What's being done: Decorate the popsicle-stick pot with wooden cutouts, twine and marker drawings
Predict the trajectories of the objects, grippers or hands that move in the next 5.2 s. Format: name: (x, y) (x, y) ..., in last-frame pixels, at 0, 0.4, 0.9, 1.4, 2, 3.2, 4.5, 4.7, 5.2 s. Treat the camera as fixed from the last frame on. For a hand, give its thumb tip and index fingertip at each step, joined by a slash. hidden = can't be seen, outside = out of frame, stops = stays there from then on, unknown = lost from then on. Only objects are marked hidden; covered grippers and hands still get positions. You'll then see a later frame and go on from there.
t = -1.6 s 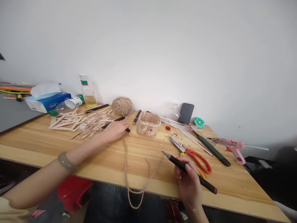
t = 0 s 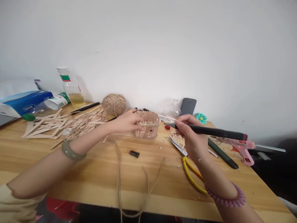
black marker with maroon end: (208, 131) (185, 115) (180, 110) (180, 111) (180, 112) stops
right hand: (175, 120)/(176, 125) (159, 111)/(163, 116) (156, 108)/(160, 116) (156, 108)/(159, 116) (157, 109)/(159, 117) (157, 110)/(159, 117) (157, 110)/(160, 117) (160, 109)/(162, 116) (166, 102)/(164, 111)

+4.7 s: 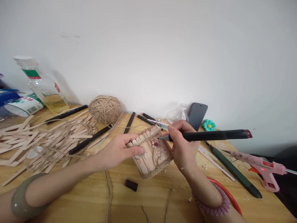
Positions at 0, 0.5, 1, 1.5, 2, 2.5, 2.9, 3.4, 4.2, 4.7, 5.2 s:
popsicle-stick pot: (151, 152) (147, 153) (143, 152) (142, 152) (135, 146) (133, 151) (134, 155) (133, 157) (133, 157) (134, 155) (134, 154)
black marker with maroon end: (207, 136) (208, 137) (204, 138) (213, 137) (218, 145) (189, 146) (190, 158) (189, 157) (193, 139) (197, 144) (193, 152)
left hand: (146, 149)/(144, 149) (142, 141)/(136, 147) (136, 129)/(130, 144) (136, 129)/(128, 143) (133, 128)/(123, 138) (133, 124)/(119, 135) (133, 127)/(118, 138) stops
right hand: (168, 126)/(172, 138) (180, 120)/(175, 130) (174, 122)/(169, 124) (182, 116)/(181, 126) (181, 121)/(179, 125) (150, 135)/(158, 139) (151, 139)/(160, 149) (148, 140)/(157, 149) (159, 129)/(166, 141) (158, 139)/(166, 143) (152, 142)/(161, 150)

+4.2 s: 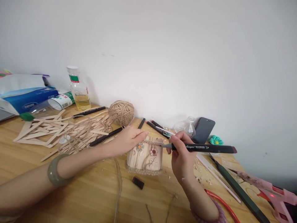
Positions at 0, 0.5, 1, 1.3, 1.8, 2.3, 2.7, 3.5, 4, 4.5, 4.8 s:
popsicle-stick pot: (145, 156) (145, 155) (145, 154) (145, 154) (145, 154) (145, 154) (145, 153) (146, 152) (151, 144) (145, 147) (145, 147)
black marker with maroon end: (199, 148) (202, 153) (198, 159) (197, 159) (200, 158) (197, 159) (199, 160) (214, 155) (265, 185) outside outside
left hand: (147, 132)/(134, 140) (146, 132)/(134, 139) (146, 131)/(133, 138) (146, 131)/(133, 139) (145, 131)/(133, 139) (146, 130)/(133, 139) (146, 131)/(133, 139) (146, 133)/(134, 142) (149, 146)/(145, 147) (137, 187)/(141, 177) (135, 187)/(140, 183)
right hand: (170, 135)/(175, 146) (168, 144)/(175, 149) (163, 146)/(170, 153) (162, 145)/(169, 153) (164, 144)/(172, 153) (160, 146)/(168, 155) (161, 146)/(169, 154) (177, 139)/(181, 148) (207, 147)/(213, 157) outside outside

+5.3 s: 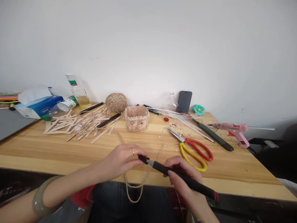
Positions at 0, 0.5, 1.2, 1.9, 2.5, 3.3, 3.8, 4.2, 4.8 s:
black marker with maroon end: (182, 178) (189, 199) (174, 130) (152, 122) stops
black cap of maroon marker: (142, 159) (148, 195) hidden hidden hidden hidden hidden hidden hidden
black marker with orange-red end: (153, 111) (153, 111) (153, 111) (153, 111) (150, 109) (161, 115) (152, 120) (151, 119) (158, 137)
left hand: (143, 161)/(147, 158) (147, 203)/(148, 199) (152, 142)/(153, 138) (131, 112)/(135, 112) (134, 120)/(133, 121) (159, 132)/(158, 133) (148, 133)/(149, 133) (151, 132)/(151, 132) (146, 132)/(148, 128)
right hand: (168, 170)/(165, 170) (177, 184)/(168, 200) (156, 137)/(159, 133) (156, 118)/(158, 119) (154, 114)/(155, 111) unknown

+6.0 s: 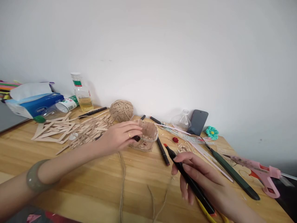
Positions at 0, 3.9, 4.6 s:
black marker with orange-red end: (190, 181) (124, 145) (130, 155)
black marker with green end: (93, 112) hidden (142, 148)
right hand: (183, 162)/(173, 158) (135, 156)/(131, 147) (152, 156)/(145, 155)

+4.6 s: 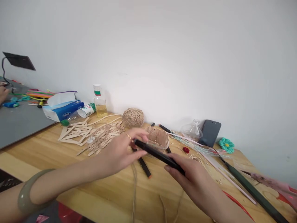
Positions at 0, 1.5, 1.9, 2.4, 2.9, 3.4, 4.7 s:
black marker with green end: (159, 155) (221, 177) (227, 183) (234, 203) (215, 204) (207, 198) (202, 207)
black cap of green marker: hidden (141, 140) (152, 158) (161, 181) (164, 190) hidden hidden
left hand: (147, 151)/(149, 144) (143, 146)/(147, 141) (157, 162)/(160, 160) (169, 190)/(168, 184) (181, 206)/(178, 187) (172, 163)/(177, 174) unknown
right hand: (165, 164)/(159, 163) (215, 168)/(202, 167) (203, 169)/(198, 169) (199, 181)/(194, 189) (185, 185)/(184, 193) (183, 177)/(182, 195) (191, 185)/(184, 183)

